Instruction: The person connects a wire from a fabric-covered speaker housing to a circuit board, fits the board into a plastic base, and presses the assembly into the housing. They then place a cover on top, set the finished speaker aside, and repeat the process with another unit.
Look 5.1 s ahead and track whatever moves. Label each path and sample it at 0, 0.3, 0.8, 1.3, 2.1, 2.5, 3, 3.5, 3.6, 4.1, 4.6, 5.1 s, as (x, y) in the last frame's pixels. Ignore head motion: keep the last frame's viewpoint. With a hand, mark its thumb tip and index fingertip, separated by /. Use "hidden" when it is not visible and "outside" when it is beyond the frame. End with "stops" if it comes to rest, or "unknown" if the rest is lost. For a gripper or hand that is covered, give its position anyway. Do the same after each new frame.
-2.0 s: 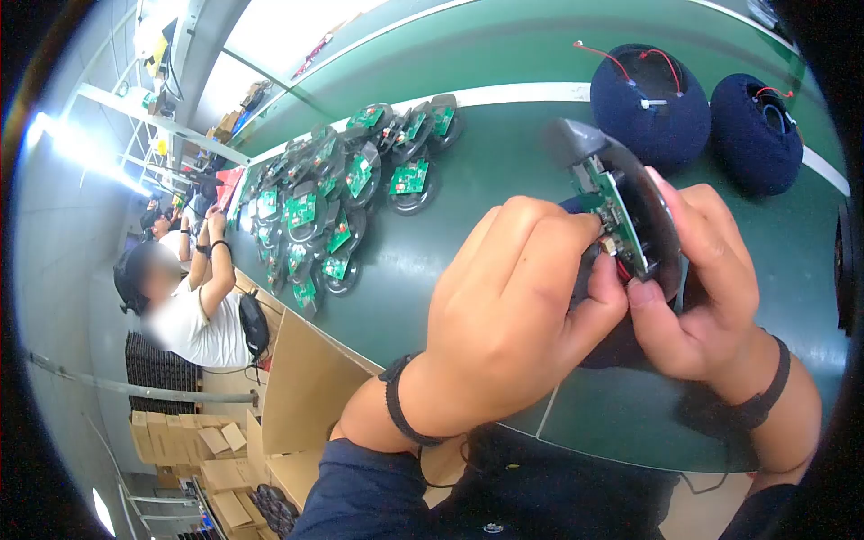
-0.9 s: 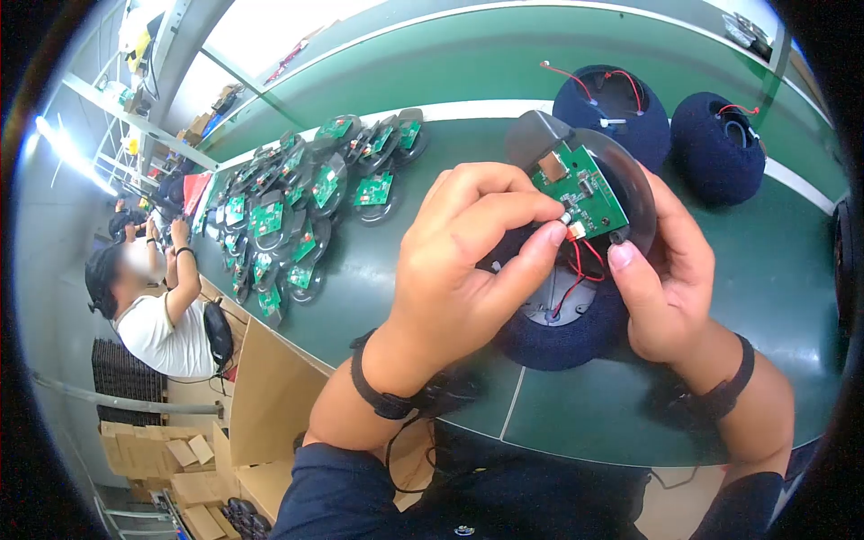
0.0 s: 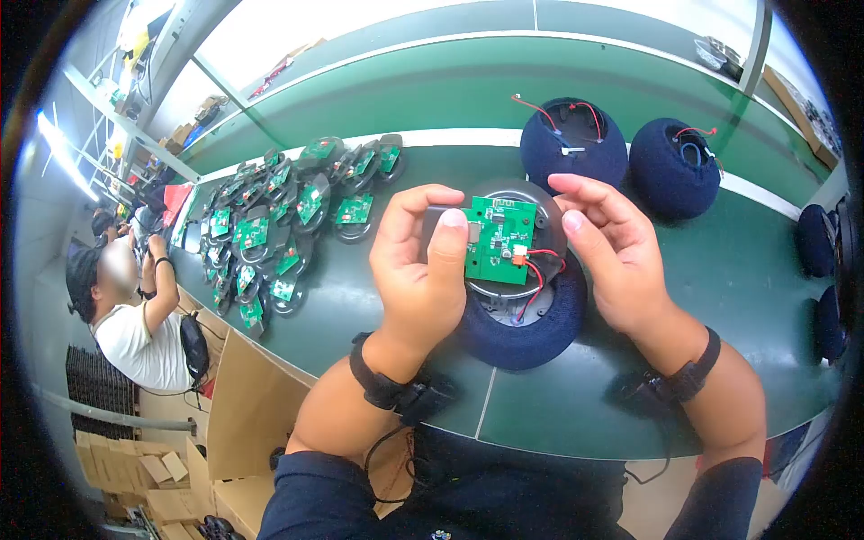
black plastic base with green circuit board: (504, 243) (502, 239) (490, 236) (516, 286) (544, 289) (540, 289) (543, 285) (510, 288) (507, 290) (607, 347) (541, 318) (779, 185)
navy fabric speaker housing: (520, 317) (520, 317) (520, 317) (524, 329) (532, 314) (530, 314) (526, 327) (502, 323) (502, 323) (571, 349) (526, 329) (739, 187)
thin gray perforated disc: hidden hidden hidden (511, 264) (525, 268) (521, 269) (519, 268) (499, 289) (433, 166) (464, 78) (504, 100) (504, 100)
left hand: (458, 215)/(455, 194) (460, 219)/(453, 197) (448, 210)/(434, 186) (475, 324)/(488, 283) (511, 232)/(494, 245) (517, 260)/(499, 264) (511, 235)/(496, 235) (447, 303)/(450, 286) (390, 195)/(388, 173) (456, 83)/(454, 78) (468, 119)/(461, 115) (459, 98)/(453, 116)
right hand: (566, 219)/(555, 170) (572, 213)/(562, 197) (582, 198)/(560, 196) (542, 337)/(531, 234) (510, 347)/(529, 228) (508, 343)/(532, 238) (509, 344)/(537, 249) (513, 351)/(536, 239) (514, 354)/(539, 241) (592, 416)/(646, 295) (519, 394)/(567, 276) (730, 240)/(783, 151)

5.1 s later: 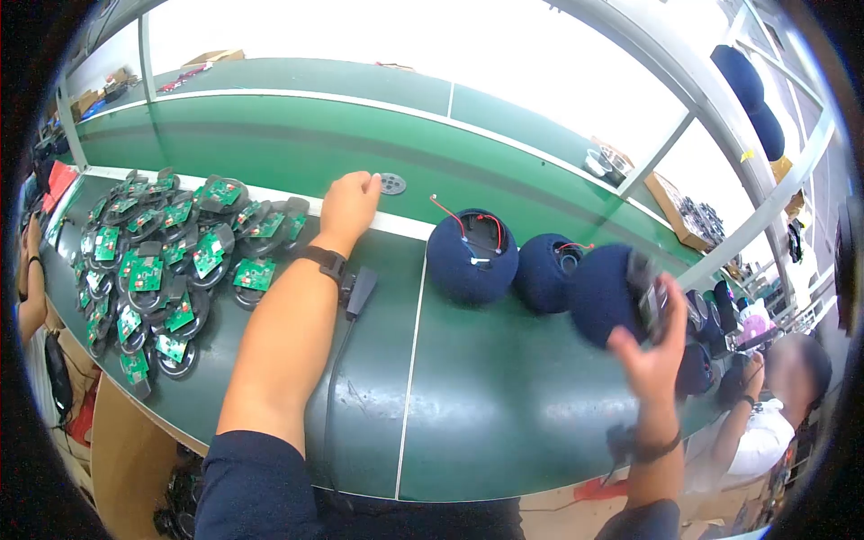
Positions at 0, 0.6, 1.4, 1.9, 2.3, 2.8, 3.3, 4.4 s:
black plastic base with green circuit board: (648, 297) (608, 221) (638, 244) stops
navy fabric speaker housing: (614, 297) (595, 232) (627, 257) stops
navy fabric speaker housing: (547, 273) (547, 273) (552, 276) (546, 289) (521, 386) (505, 391) (505, 391) (467, 406)
black plastic base with green circuit board: (252, 279) (252, 279) (252, 279) (262, 279) (287, 311) (310, 336) (372, 301) (382, 273)
left hand: (378, 178)/(365, 193) (371, 177)/(365, 173) (313, 334)/(298, 308) (278, 301)/(250, 281) (304, 333)/(282, 301) (327, 365)/(308, 300) (398, 337)/(365, 256) (368, 245)/(368, 239)
right hand: (606, 335)/(657, 275) (603, 228)/(627, 217) (579, 268)/(579, 263) (544, 328)/(562, 290) (591, 406)/(592, 369) (697, 441)/(645, 481) (613, 385)/(590, 416) (496, 410)/(476, 389)

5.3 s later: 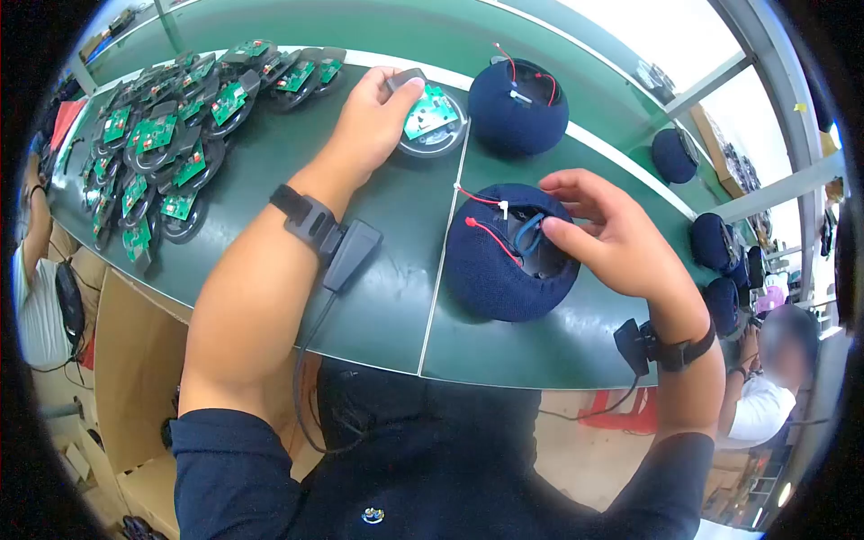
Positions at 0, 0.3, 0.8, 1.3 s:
navy fabric speaker housing: (513, 252) (512, 250) (502, 236) (495, 230)
black plastic base with green circuit board: (428, 117) (429, 118) (427, 114) (432, 97)
right hand: (556, 218)/(551, 187) (542, 210)/(533, 183) (535, 198)/(537, 153) (503, 236)/(513, 217)

